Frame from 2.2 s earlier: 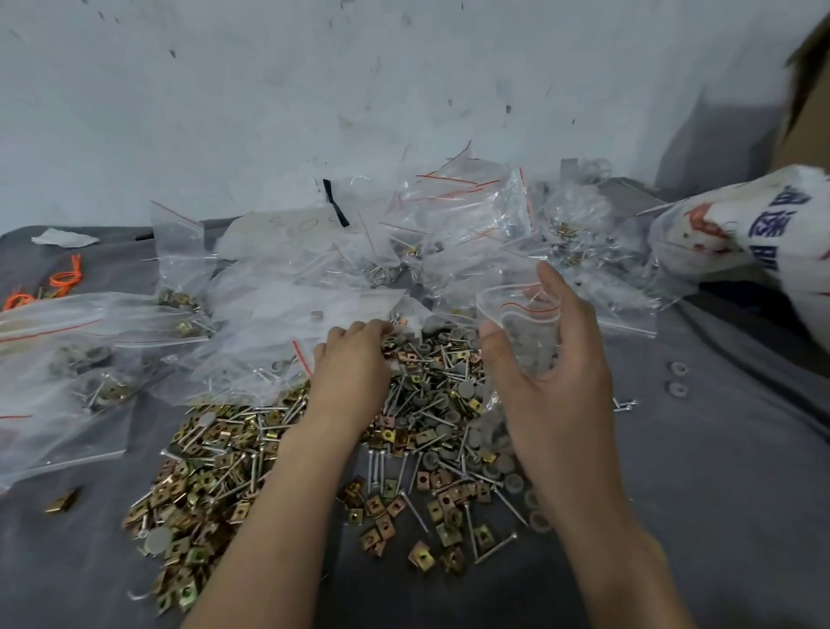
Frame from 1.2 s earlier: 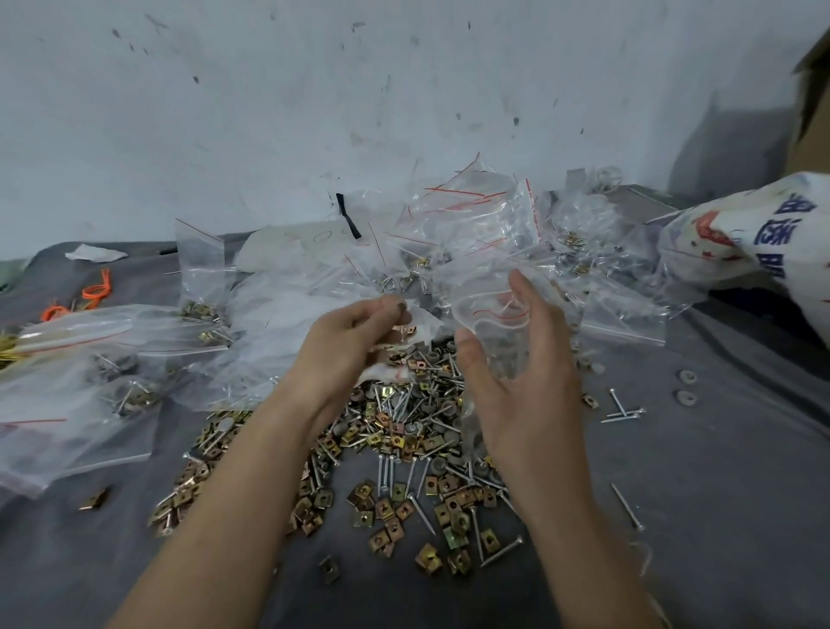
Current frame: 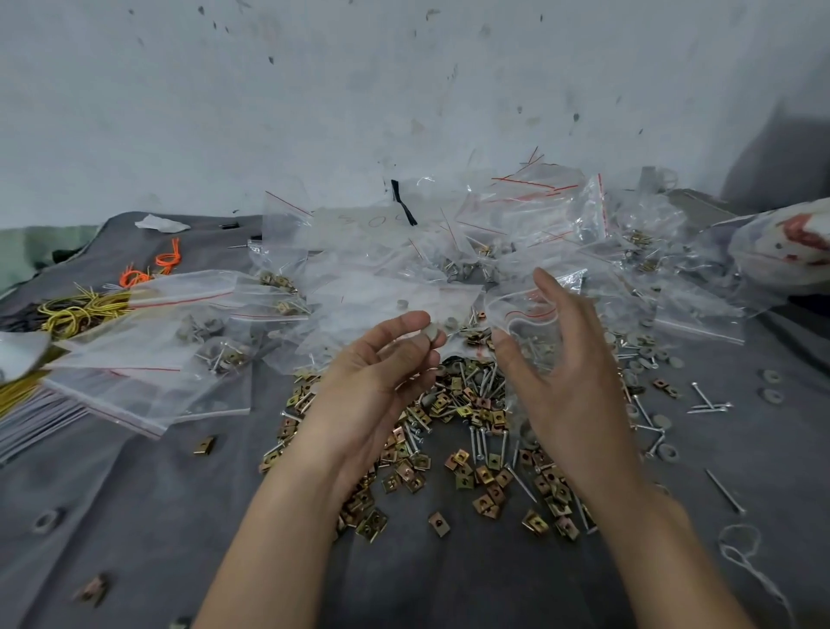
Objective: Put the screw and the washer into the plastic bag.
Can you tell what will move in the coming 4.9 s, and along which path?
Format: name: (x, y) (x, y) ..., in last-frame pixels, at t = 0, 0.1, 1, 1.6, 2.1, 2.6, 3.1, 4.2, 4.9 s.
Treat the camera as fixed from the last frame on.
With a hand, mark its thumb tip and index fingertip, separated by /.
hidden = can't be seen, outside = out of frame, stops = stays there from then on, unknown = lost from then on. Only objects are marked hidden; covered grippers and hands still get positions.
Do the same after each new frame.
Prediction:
small clear zip bag with red seal: (524, 340) (523, 339) (527, 340) (521, 342) (509, 346) (545, 348) (630, 364) (555, 364) (521, 390)
small gray washer: (431, 332) (430, 337) (441, 340) (433, 333) (470, 297) hidden hidden hidden hidden
left hand: (429, 346)/(429, 320) (429, 345)/(430, 315) (450, 346)/(460, 325) (428, 331)/(441, 327) (462, 298)/(468, 263) (443, 280)/(453, 253) (499, 413)/(487, 391) (464, 406)/(470, 395) (401, 385)/(403, 348)
right hand: (500, 335)/(533, 267) (501, 336)/(534, 268) (502, 333)/(535, 269) (496, 338)/(529, 271) (480, 347)/(512, 277) (538, 311)/(567, 263) (679, 285)/(627, 278) (527, 372)/(559, 296) (495, 410)/(528, 327)

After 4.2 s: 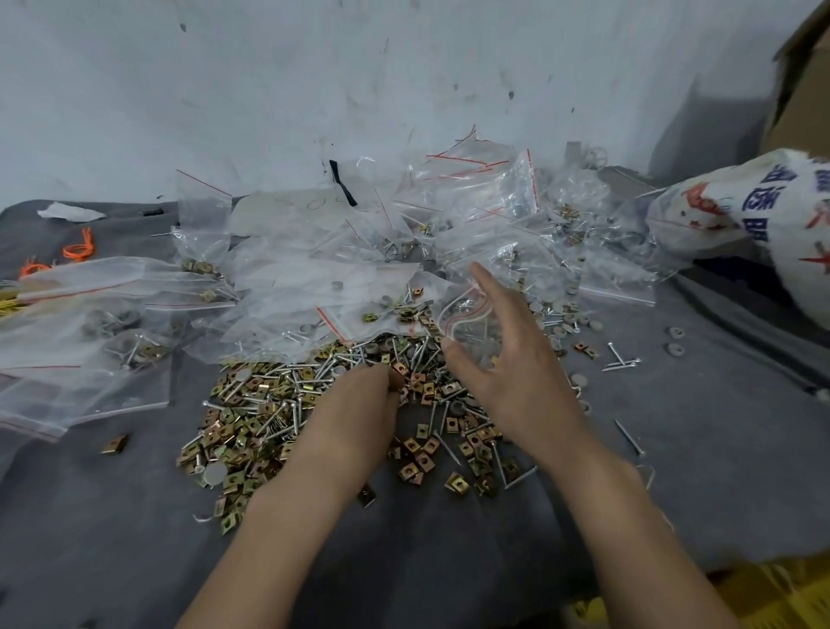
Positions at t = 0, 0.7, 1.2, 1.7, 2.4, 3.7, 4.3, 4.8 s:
small clear zip bag with red seal: (471, 331) (433, 357) (454, 343) (446, 345) stops
long silver screw: hidden (308, 343) (324, 350) (350, 335) (371, 311) hidden hidden hidden
long silver screw: hidden (391, 420) (391, 420) (391, 420) (391, 420) hidden (330, 323) (332, 335)
left hand: (392, 380)/(399, 369) (312, 361)/(320, 324) (322, 357)/(327, 328) (334, 340)/(336, 325) (340, 316)/(348, 304) (390, 398)/(385, 386) (342, 341)/(352, 328) (340, 341)/(343, 317)
right hand: (445, 341)/(472, 264) (410, 379)/(437, 294) (430, 360)/(452, 284) (423, 365)/(444, 286) (420, 369)/(442, 288) (427, 362)/(448, 286) (424, 365)/(445, 290) (423, 365)/(442, 290)

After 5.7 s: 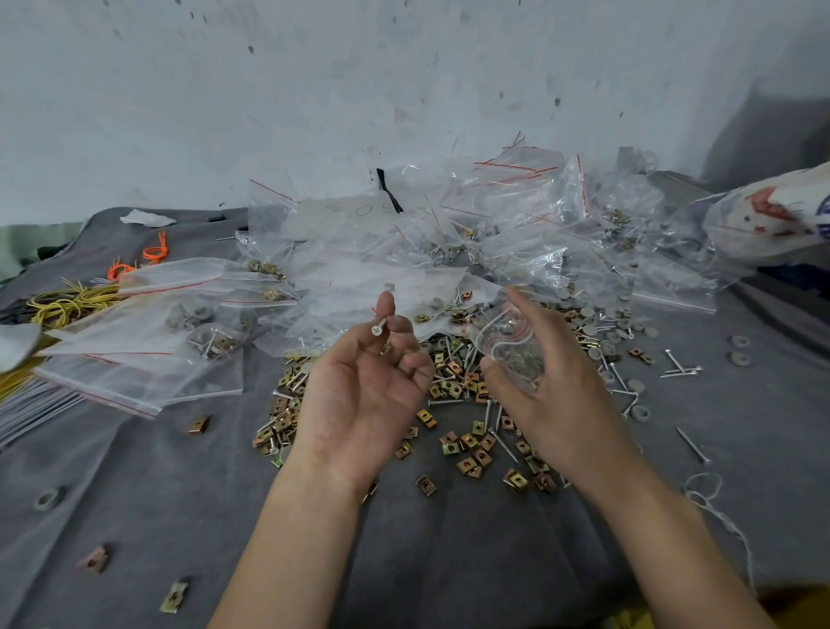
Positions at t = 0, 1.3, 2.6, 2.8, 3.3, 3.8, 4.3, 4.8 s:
long silver screw: (380, 327) (395, 321) (445, 315) hidden hidden hidden hidden hidden
long silver screw: (447, 402) (447, 402) (447, 402) (447, 402) (442, 380) (437, 358) (432, 337) (391, 305)
left hand: (394, 327)/(401, 295) (384, 316)/(378, 296) (431, 306)/(439, 294) (399, 333)/(406, 325) (458, 388)/(460, 370) (432, 358)/(445, 351) (412, 332)/(420, 331) (391, 324)/(402, 312)

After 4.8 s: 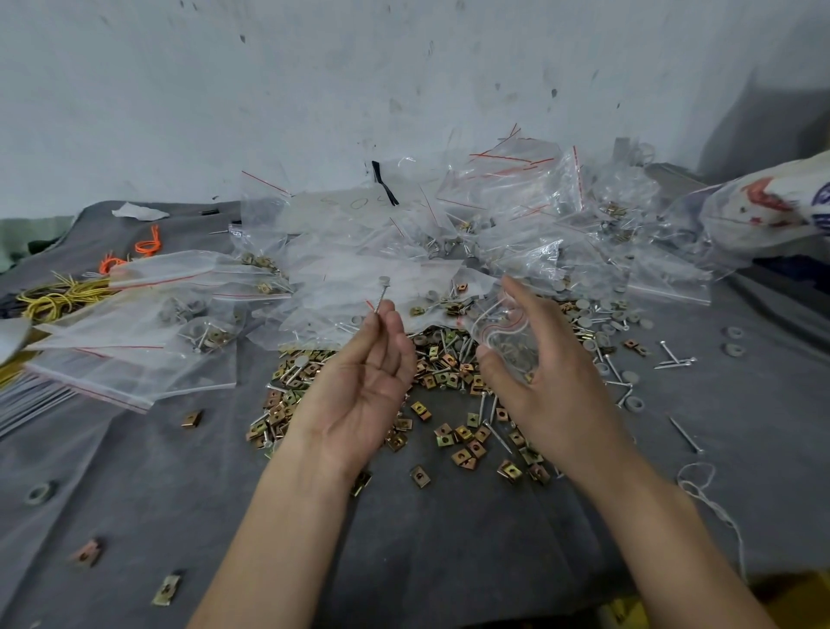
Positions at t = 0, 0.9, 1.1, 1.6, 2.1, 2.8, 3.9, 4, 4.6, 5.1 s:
long silver screw: (383, 296) (364, 299) (380, 308) (438, 329) (427, 307) (472, 303) hidden hidden hidden hidden
long silver screw: (498, 438) (498, 438) (498, 438) (498, 438) (498, 438) (498, 438) hidden hidden (414, 335) (405, 327)
left hand: (384, 316)/(395, 304) (398, 305)/(397, 291) (402, 304)/(411, 300) (425, 321)/(440, 325) (406, 310)/(423, 320) (464, 307)/(475, 302) (515, 434)/(518, 416) (510, 434)/(516, 414) (396, 324)/(410, 331) (385, 325)/(394, 320)

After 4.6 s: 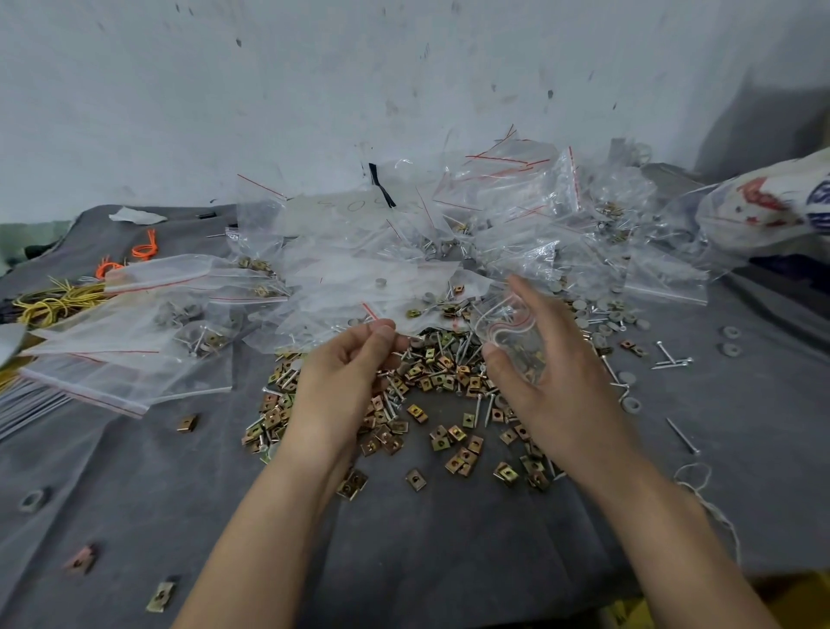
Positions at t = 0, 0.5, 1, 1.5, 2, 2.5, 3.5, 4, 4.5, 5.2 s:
long silver screw: (409, 337) (400, 329) (361, 305) (344, 297) (362, 307) (394, 306) (361, 302) (444, 306) hidden hidden
left hand: (391, 326)/(405, 333) (379, 328)/(389, 323) (370, 326)/(379, 310) (362, 308)/(367, 295) (367, 307)/(366, 288) (378, 305)/(385, 297) (368, 308)/(377, 303) (424, 305)/(434, 303) (386, 323)/(390, 313) (386, 376)/(382, 363)

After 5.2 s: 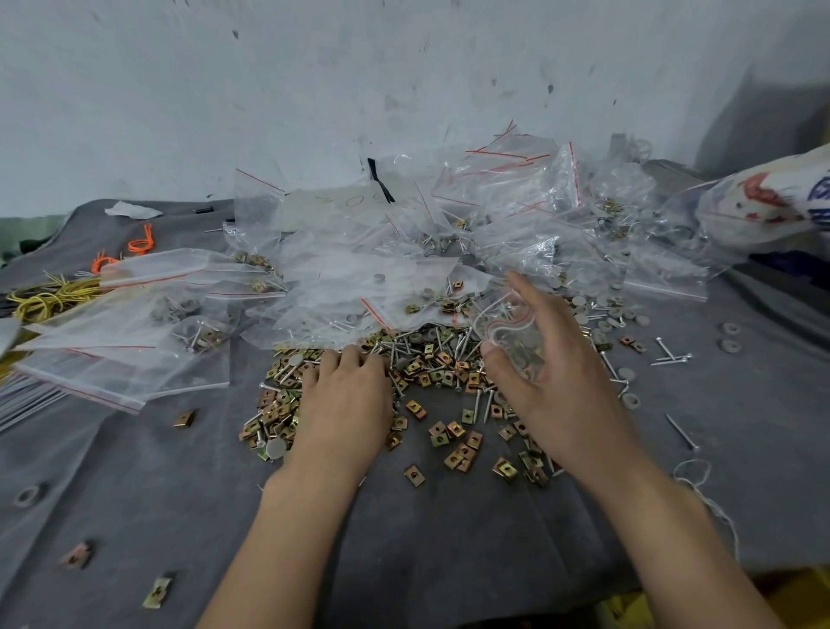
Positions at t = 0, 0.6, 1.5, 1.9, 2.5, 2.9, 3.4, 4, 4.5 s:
long silver screw: hidden hidden hidden hidden hidden (386, 309) (381, 299) (383, 314) (434, 324)
left hand: (385, 372)/(380, 358) (385, 371)/(394, 354) (394, 374)/(405, 365) (390, 373)/(390, 366) (394, 362)/(395, 363) (381, 324)/(394, 333) (386, 317)/(397, 312) (398, 316)/(405, 320) (421, 331)/(440, 348)

